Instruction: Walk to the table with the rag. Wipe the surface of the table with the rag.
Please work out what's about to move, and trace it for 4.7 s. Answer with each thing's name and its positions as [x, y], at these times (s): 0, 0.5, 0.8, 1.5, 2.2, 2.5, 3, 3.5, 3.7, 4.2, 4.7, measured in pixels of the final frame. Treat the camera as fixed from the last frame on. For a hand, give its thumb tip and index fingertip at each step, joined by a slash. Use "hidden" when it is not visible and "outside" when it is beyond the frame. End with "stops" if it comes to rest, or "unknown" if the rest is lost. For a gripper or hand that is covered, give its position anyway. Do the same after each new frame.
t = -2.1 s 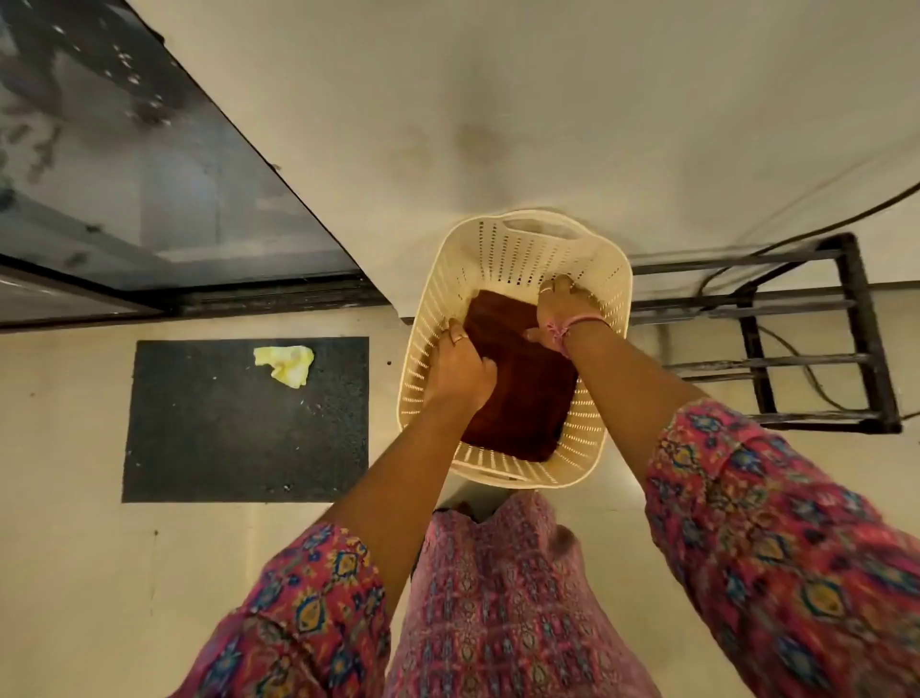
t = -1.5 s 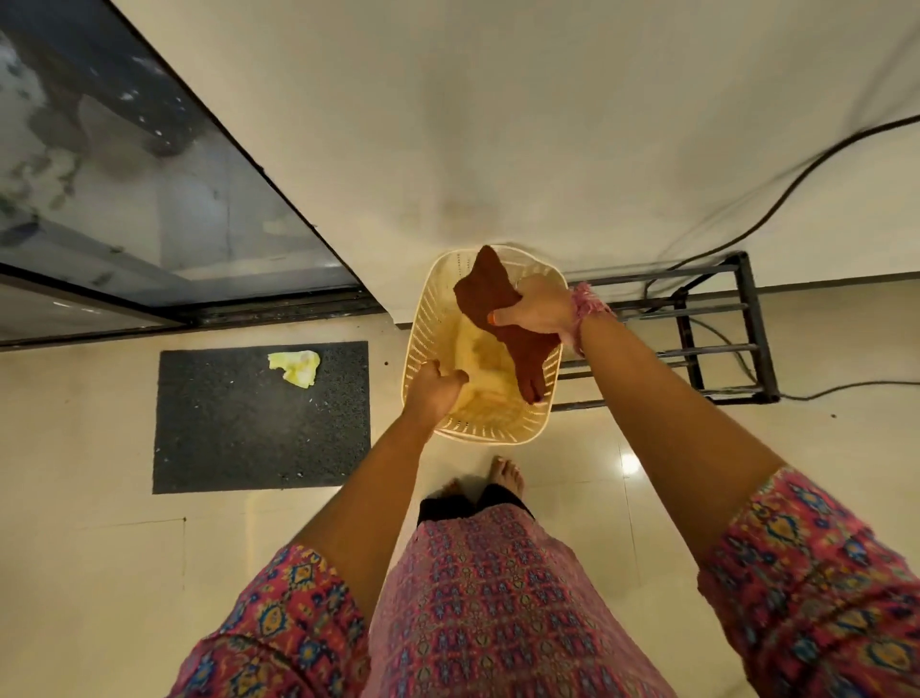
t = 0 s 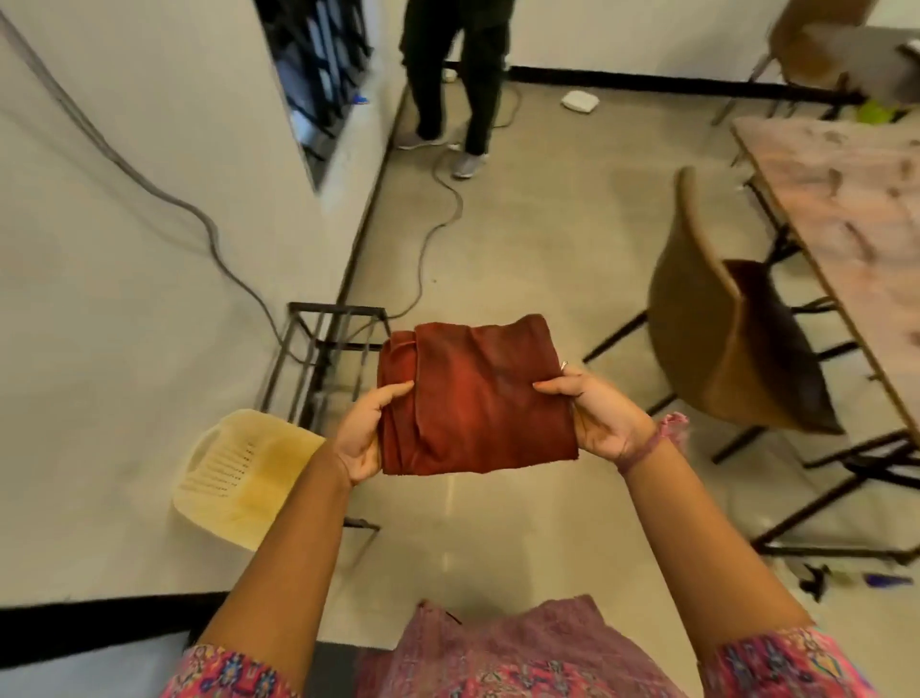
dark red rag: [477, 396] [793, 518] outside outside outside outside outside outside outside outside outside
left hand: [413, 387]/[431, 387] [711, 471]/[725, 478] outside/[910, 564] outside outside outside outside outside/[897, 423] stops
right hand: [531, 392]/[514, 367] [891, 538]/[865, 490] outside outside outside outside outside outside outside outside outside

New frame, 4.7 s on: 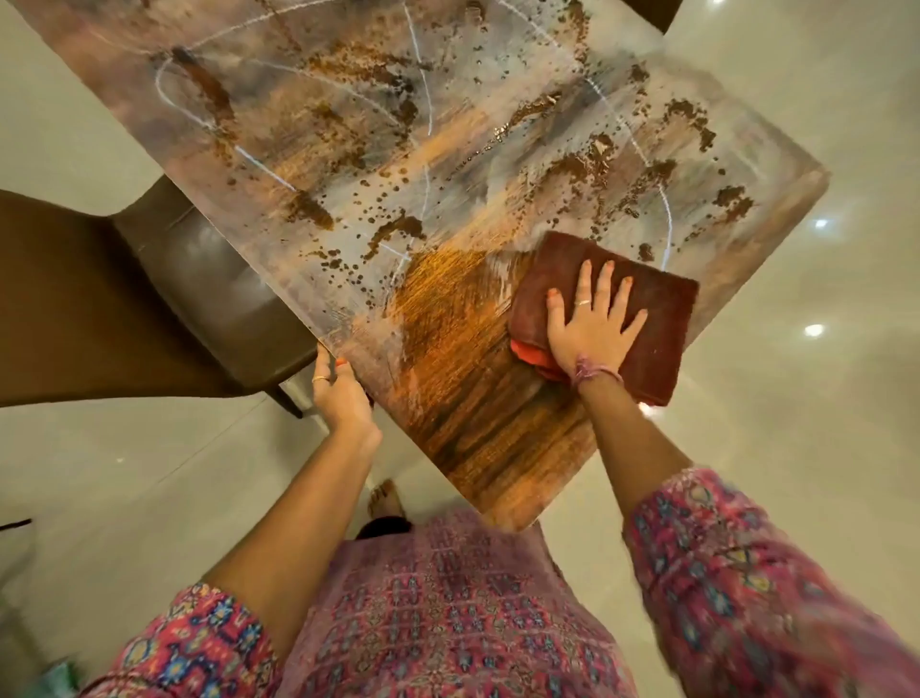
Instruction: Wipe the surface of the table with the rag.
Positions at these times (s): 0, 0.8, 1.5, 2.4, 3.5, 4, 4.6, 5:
dark red rag: [604, 315] [591, 255] [412, 337] [625, 315] [667, 288] [710, 121] [720, 123] [607, 254]
left hand: [342, 363]/[325, 346] [378, 398]/[386, 386] [364, 450]/[399, 426] [394, 427]/[403, 420] [533, 288]/[521, 286] stops
right hand: [553, 299]/[586, 270] [552, 252]/[559, 215] [386, 366]/[358, 341] [583, 330]/[581, 289] [654, 320]/[626, 289] [689, 137]/[676, 108] [699, 114]/[709, 90] [606, 291]/[573, 268]

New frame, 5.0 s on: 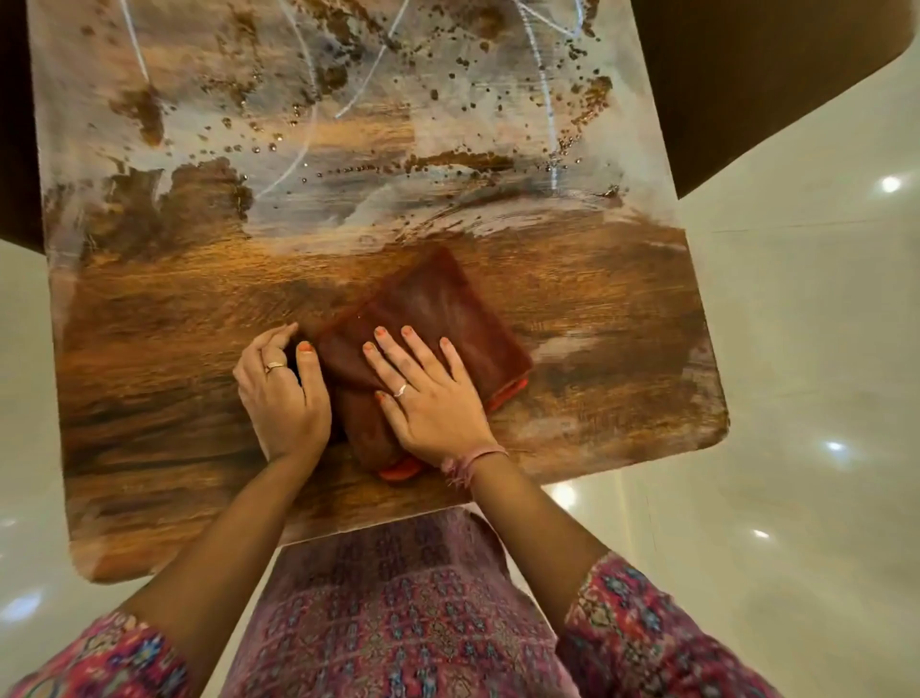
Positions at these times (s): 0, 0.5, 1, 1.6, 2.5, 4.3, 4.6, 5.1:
dark red rag: [417, 360] [603, 340] [598, 280] [692, 314] [606, 419] [165, 236] [150, 293] [142, 210]
left hand: [299, 345]/[293, 330] [301, 343]/[291, 329] [304, 343]/[293, 330] [309, 342]/[294, 330] [316, 342]/[295, 333] outside outside outside
right hand: [382, 398]/[371, 351] [560, 337]/[585, 304] [566, 280]/[590, 246] [707, 324]/[722, 299] [553, 451]/[560, 412] [106, 251]/[98, 202] [86, 333]/[62, 295] unknown

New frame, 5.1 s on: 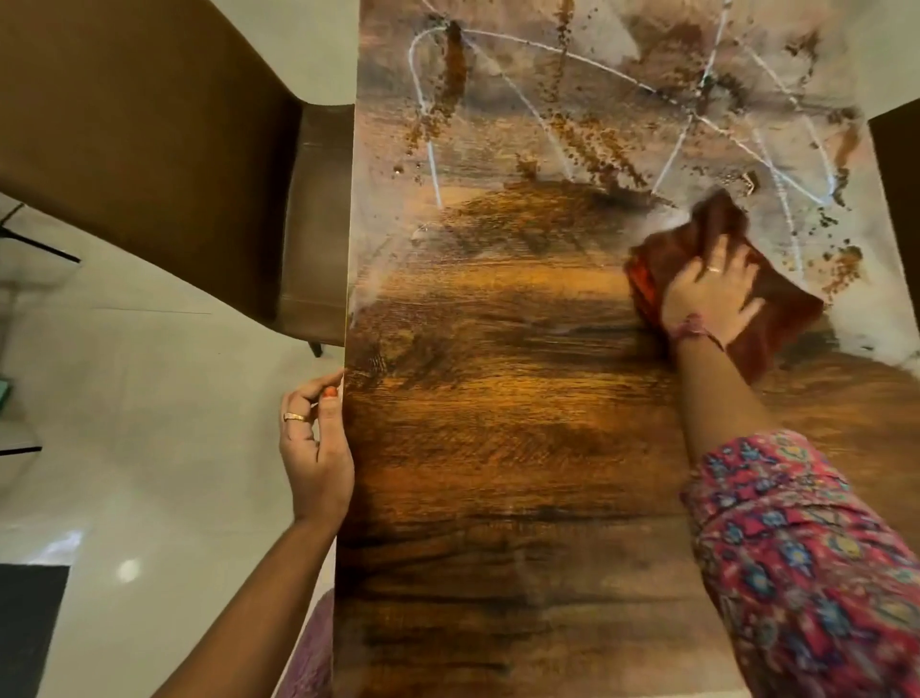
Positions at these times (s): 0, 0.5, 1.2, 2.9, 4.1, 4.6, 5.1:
dark red rag: [432, 342] [438, 266] [530, 218] [891, 322] hidden hidden [446, 229]
left hand: [329, 392]/[338, 370] [315, 374]/[322, 356] [341, 371]/[352, 352] [709, 384]/[733, 373] unknown

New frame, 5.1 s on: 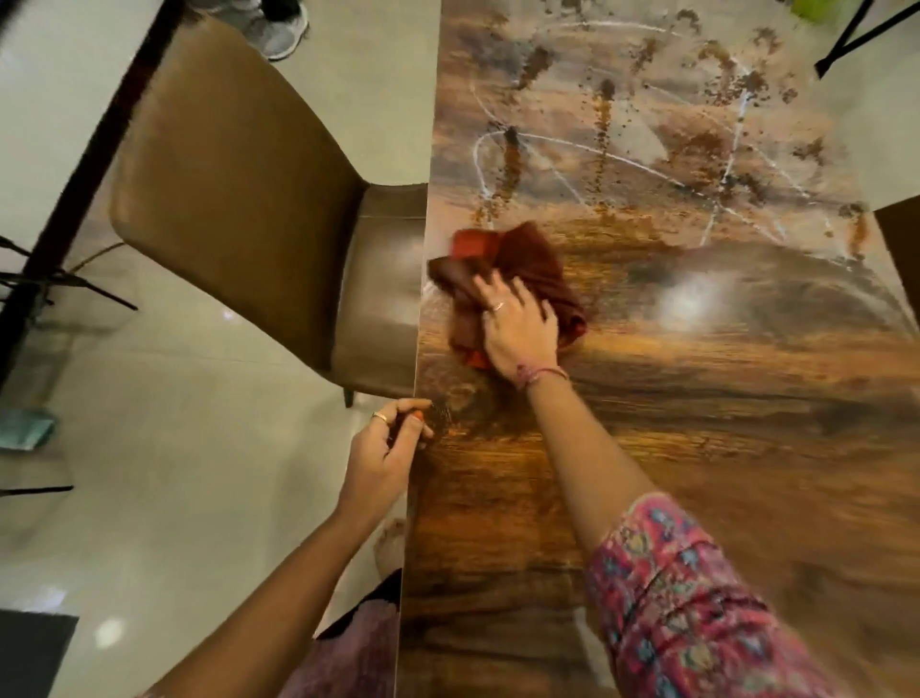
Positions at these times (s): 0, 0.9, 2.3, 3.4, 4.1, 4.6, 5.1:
dark red rag: [509, 296] [463, 405] [467, 142] [546, 115] [591, 169] [654, 187] [656, 156]
left hand: [415, 413]/[430, 403] [389, 363]/[404, 359] [380, 156]/[388, 153] [433, 144]/[451, 154] [435, 147]/[449, 148] [438, 148]/[452, 149] [437, 152]/[454, 155]
right hand: [490, 313]/[481, 276] [429, 419]/[446, 370] [443, 153]/[458, 124] [524, 126]/[537, 104] [562, 162]/[590, 154] [630, 188]/[654, 177] [627, 144]/[657, 141]

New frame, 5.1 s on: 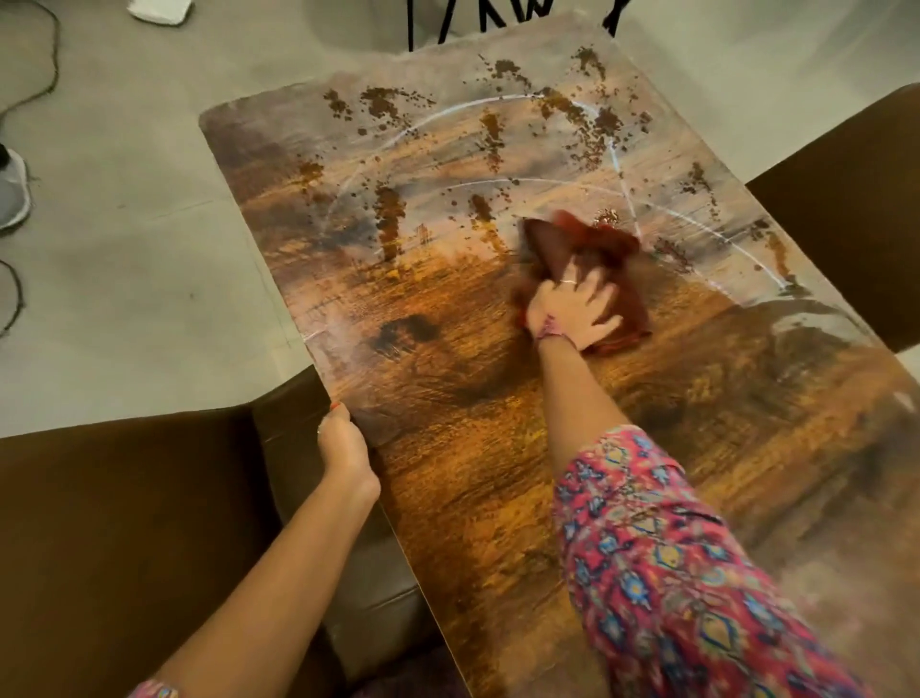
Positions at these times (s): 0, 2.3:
dark red rag: [582, 282] [633, 251]
left hand: [344, 404]/[365, 393] [552, 330]/[558, 300]
right hand: [547, 282]/[571, 260] [610, 254]/[619, 232]

